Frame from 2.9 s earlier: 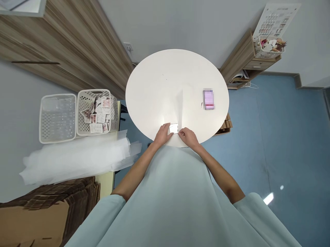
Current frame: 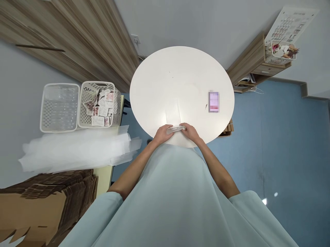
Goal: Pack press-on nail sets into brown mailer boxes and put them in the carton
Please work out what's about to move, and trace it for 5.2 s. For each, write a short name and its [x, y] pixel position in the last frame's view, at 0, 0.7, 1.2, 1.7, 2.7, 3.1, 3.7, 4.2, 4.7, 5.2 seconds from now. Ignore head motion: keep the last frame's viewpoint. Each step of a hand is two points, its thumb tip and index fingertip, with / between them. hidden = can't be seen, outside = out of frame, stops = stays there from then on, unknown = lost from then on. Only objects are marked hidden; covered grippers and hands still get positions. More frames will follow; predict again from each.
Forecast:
small press-on nail set case: [176, 128] [175, 121] hidden hidden hidden hidden hidden hidden hidden hidden
white foam wrap for nail set: [174, 121] [173, 117] [174, 119] [173, 124] [174, 120] [173, 129] [173, 121] [172, 121] [151, 124] [150, 126]
left hand: [173, 132]/[175, 127] [169, 122]/[165, 119] [171, 122]/[175, 116] [176, 136]/[173, 127] [170, 124]/[174, 117] [170, 137]/[174, 128] [172, 122]/[169, 124] [169, 124]/[164, 121] [147, 129]/[147, 125] [151, 140]/[152, 137]
right hand: [182, 130]/[179, 126] [179, 121]/[180, 120] [177, 126]/[173, 118] [177, 136]/[176, 128] [176, 123]/[174, 118] [174, 137]/[173, 130] [177, 118]/[175, 118] [176, 123]/[175, 119] [153, 133]/[154, 129] [152, 139]/[149, 138]

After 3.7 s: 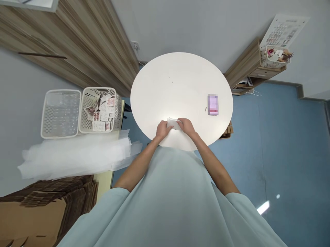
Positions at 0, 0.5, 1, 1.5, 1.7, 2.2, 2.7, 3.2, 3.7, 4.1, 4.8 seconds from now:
white foam wrap for nail set: [174, 124] [172, 124] [152, 128] stops
brown cardboard mailer box: [31, 224] [31, 224] [31, 224] [31, 224] [31, 224] [31, 224] [31, 224] [26, 223] [13, 231] outside [132, 136]
left hand: [173, 126]/[170, 127] [169, 127]/[164, 124] [148, 133]/[148, 129] [153, 144]/[153, 141] [150, 149]/[150, 148] [98, 187]/[104, 180] [58, 228]/[59, 225] [50, 232]/[63, 221] [36, 243]/[51, 224] outside [134, 158]/[146, 149]
right hand: [177, 121]/[176, 122] [177, 126]/[175, 122] [154, 136]/[155, 133] [153, 143]/[150, 142] [146, 149]/[144, 149] [81, 202]/[85, 193] outside/[40, 240] [72, 222]/[68, 216] [82, 214]/[79, 209] [14, 238]/[30, 220] [162, 142]/[167, 137]

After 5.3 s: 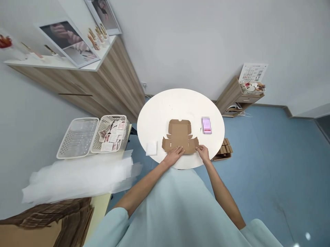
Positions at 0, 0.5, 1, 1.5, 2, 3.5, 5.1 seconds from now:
left hand: [178, 154]/[186, 151] [172, 157]/[175, 150] [170, 156]/[175, 153] [167, 152]/[169, 140] [169, 147]/[171, 142] [171, 150]/[172, 149] unknown
right hand: [196, 146]/[198, 147] [188, 136]/[190, 130] [184, 147]/[187, 135] [183, 158]/[187, 138] [186, 154]/[186, 136] [196, 147]/[198, 142] [193, 143]/[192, 145]

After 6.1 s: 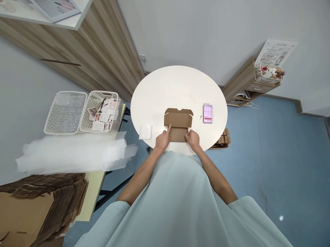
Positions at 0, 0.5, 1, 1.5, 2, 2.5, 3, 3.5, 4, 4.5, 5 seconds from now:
white foam wrap for nail set: [145, 132] [146, 132] [150, 132] [167, 140] [178, 135] [180, 135] [179, 135] [179, 133] [179, 133] hidden hidden
left hand: [168, 136]/[170, 126] [147, 135]/[139, 133] [148, 135]/[144, 132] [161, 138]/[159, 132] [173, 132]/[170, 133] [174, 137]/[176, 134] [174, 137]/[175, 133] [168, 120]/[159, 112] [169, 122]/[163, 112] [167, 137]/[166, 127] [166, 142]/[169, 136]
right hand: [189, 135]/[188, 136] [190, 134]/[191, 137] [188, 133]/[189, 136] [174, 139]/[175, 127] [182, 133]/[181, 133] [183, 136]/[181, 133] [183, 135]/[181, 134] [187, 118]/[196, 111] [188, 121]/[192, 112] [189, 137]/[191, 128] [189, 143]/[185, 138]

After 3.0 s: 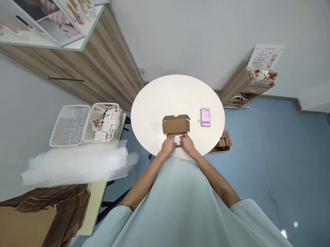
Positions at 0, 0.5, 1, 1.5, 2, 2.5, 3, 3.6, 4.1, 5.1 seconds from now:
brown cardboard mailer box: [176, 131] [177, 132] [176, 131] [177, 135] [177, 138] [177, 138] [177, 138] [177, 141] [177, 141] [178, 147]
left hand: [174, 142]/[175, 138] [167, 126]/[158, 119] [168, 128]/[162, 119] [167, 143]/[165, 133] [166, 148]/[169, 142] [167, 148]/[167, 142] [168, 147]/[167, 139] [167, 142]/[166, 139] [167, 142]/[166, 139] [170, 155]/[168, 151]
right hand: [182, 140]/[180, 139] [185, 123]/[193, 115] [186, 126]/[190, 117] [188, 142]/[190, 132] [188, 147]/[185, 143] [188, 147]/[186, 145] [187, 145]/[187, 140] [188, 139]/[188, 140] [187, 139]/[187, 140] [189, 153]/[188, 149]

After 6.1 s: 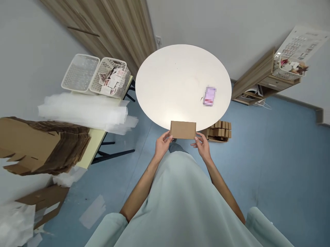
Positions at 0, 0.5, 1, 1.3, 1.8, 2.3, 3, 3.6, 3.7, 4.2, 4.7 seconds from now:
brown cardboard mailer box: [183, 130] [211, 151] [235, 142] [241, 136] [227, 131] [216, 130] [216, 130] [216, 130] [216, 130] [216, 130] hidden
left hand: [173, 135]/[171, 131] [200, 153]/[198, 148] [226, 145]/[221, 140] [236, 140]/[232, 137] [226, 133]/[224, 133] [215, 132]/[215, 132] unknown
right hand: [196, 137]/[196, 133] [223, 162]/[222, 158] [242, 149]/[242, 148] [244, 142]/[245, 142] [226, 134]/[227, 134] [215, 133]/[216, 133] [221, 134]/[220, 133] [242, 132]/[238, 132] [245, 131]/[241, 131] [245, 129]/[239, 130] [199, 137]/[197, 137]

